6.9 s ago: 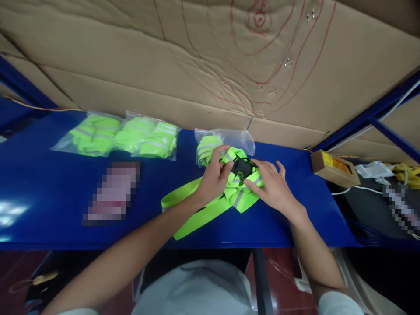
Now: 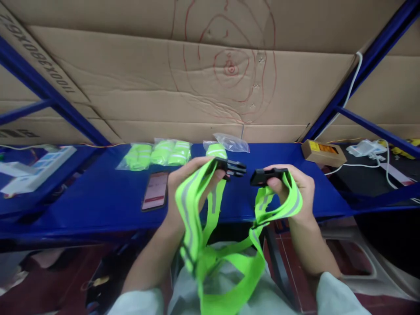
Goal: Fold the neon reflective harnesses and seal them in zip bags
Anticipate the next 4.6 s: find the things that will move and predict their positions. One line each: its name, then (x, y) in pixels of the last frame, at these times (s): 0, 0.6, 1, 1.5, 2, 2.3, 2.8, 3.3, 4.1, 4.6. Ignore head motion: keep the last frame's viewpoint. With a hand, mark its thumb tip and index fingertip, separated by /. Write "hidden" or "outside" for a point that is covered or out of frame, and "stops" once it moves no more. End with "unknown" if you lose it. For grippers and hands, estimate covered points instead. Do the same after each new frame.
neon reflective harness with black buckle: (230, 227) (236, 209) (237, 206) (226, 200) (234, 190) (251, 164) (251, 159) (258, 186) (259, 183) (257, 187)
left hand: (226, 174)/(219, 164) (228, 179)/(223, 166) (236, 179)/(231, 171) (228, 172)/(220, 159) (220, 158)/(225, 135) (246, 174)/(253, 168) (262, 188)/(271, 172) (272, 208)/(279, 200) (261, 196)/(276, 194) (257, 185)/(265, 190)
right hand: (268, 179)/(269, 172) (256, 176)/(257, 168) (245, 178)/(248, 172) (289, 175)/(272, 137) (243, 145)/(248, 148) (257, 107)/(261, 116) (248, 101)/(250, 108) (249, 132)/(252, 133) (263, 137)/(264, 139) (264, 150)/(268, 152)

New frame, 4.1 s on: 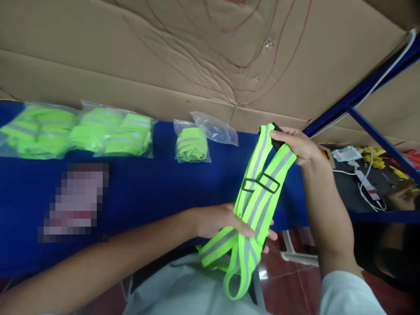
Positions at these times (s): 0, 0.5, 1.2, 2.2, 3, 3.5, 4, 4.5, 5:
neon reflective harness with black buckle: (253, 206) (244, 196) (242, 193) (238, 194) (240, 194) (241, 188) (238, 192) stops
left hand: (258, 235)/(274, 224) (248, 201)/(254, 204) (246, 199)/(249, 205) (246, 193)/(249, 204) (247, 198)/(250, 210) (247, 205)/(252, 210) (242, 203)/(250, 206) (243, 200)/(252, 205) (237, 203)/(231, 215)
right hand: (266, 135)/(265, 136) (256, 145)/(260, 148) (253, 157)/(248, 150) (249, 168)/(241, 161) (245, 167)/(245, 156) (248, 166)/(252, 159) (243, 183)/(237, 176) (236, 182)/(239, 168) (243, 171)/(236, 153)

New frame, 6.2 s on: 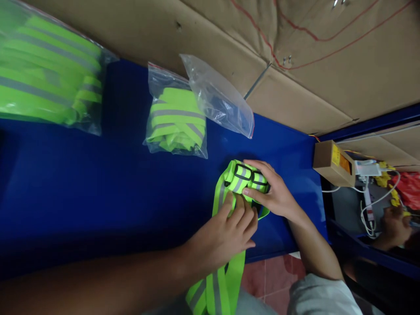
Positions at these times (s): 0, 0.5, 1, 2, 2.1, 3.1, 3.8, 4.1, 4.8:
neon reflective harness with black buckle: (233, 214) (235, 203) (230, 189) (233, 196) (233, 197) (233, 197) (234, 192) (234, 195) (232, 191)
smartphone with pink screen: hidden hidden outside outside outside outside (55, 185) stops
left hand: (254, 241)/(257, 211) (246, 243)/(265, 231) (219, 234)/(239, 218) outside (8, 213)/outside (1, 220)/outside (246, 249)/(260, 215) (232, 244)/(246, 221) (223, 238)/(216, 234)
right hand: (243, 190)/(244, 162) (244, 186)/(250, 163) (248, 181)/(253, 158) (250, 177)/(254, 159) (250, 179)/(255, 159) (251, 179)/(256, 158) (250, 180)/(256, 156) stops

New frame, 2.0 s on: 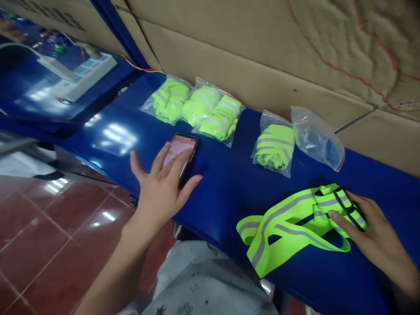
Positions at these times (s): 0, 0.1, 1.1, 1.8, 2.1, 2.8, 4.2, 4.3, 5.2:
neon reflective harness with black buckle: (303, 223) (303, 224) (303, 225) (311, 217) (309, 219) (309, 215) (306, 211) (303, 218) (297, 222)
smartphone with pink screen: (178, 157) (178, 157) (185, 163) (209, 168) stops
left hand: (197, 177)/(192, 153) (204, 174)/(197, 153) (193, 177)/(171, 154) (324, 281)/(346, 254) (304, 268)/(323, 254) (295, 255)/(287, 248) (304, 282)/(311, 241) (307, 298)/(308, 248) (286, 286)/(304, 273)
right hand: (330, 210)/(338, 193) (331, 212)/(338, 193) (332, 212)/(339, 192) (331, 212)/(343, 189) (329, 211)/(336, 189) (329, 208)/(339, 188) (323, 212)/(340, 195) (322, 211)/(338, 198) (305, 223)/(313, 197)

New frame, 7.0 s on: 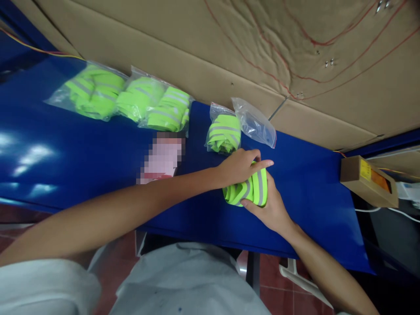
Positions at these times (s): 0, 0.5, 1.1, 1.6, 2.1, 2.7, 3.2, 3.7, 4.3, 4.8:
neon reflective harness with black buckle: (248, 187) (244, 193) (246, 194) (244, 196) (244, 221) (239, 236) (240, 235) (221, 213) (220, 216) (205, 215)
clear empty zip bag: (254, 123) (254, 123) (254, 123) (254, 123) (254, 123) (254, 123) (254, 123) (252, 122) (248, 163) (234, 171)
left hand: (273, 163)/(259, 163) (258, 161)/(250, 162) (258, 176)/(245, 176) (242, 203)/(239, 184) (238, 235)/(244, 207) (242, 262)/(248, 218) (245, 249)/(246, 228) (218, 221)/(219, 210) (225, 230)/(214, 217) (210, 230)/(193, 213)
right hand: (241, 200)/(256, 168) (237, 207)/(247, 183) (249, 194)/(249, 187) (248, 199)/(246, 181) (239, 235)/(245, 202) (242, 254)/(242, 220) (242, 258)/(237, 231) (272, 140)/(268, 135) (248, 192)/(254, 196) (239, 219)/(238, 208)

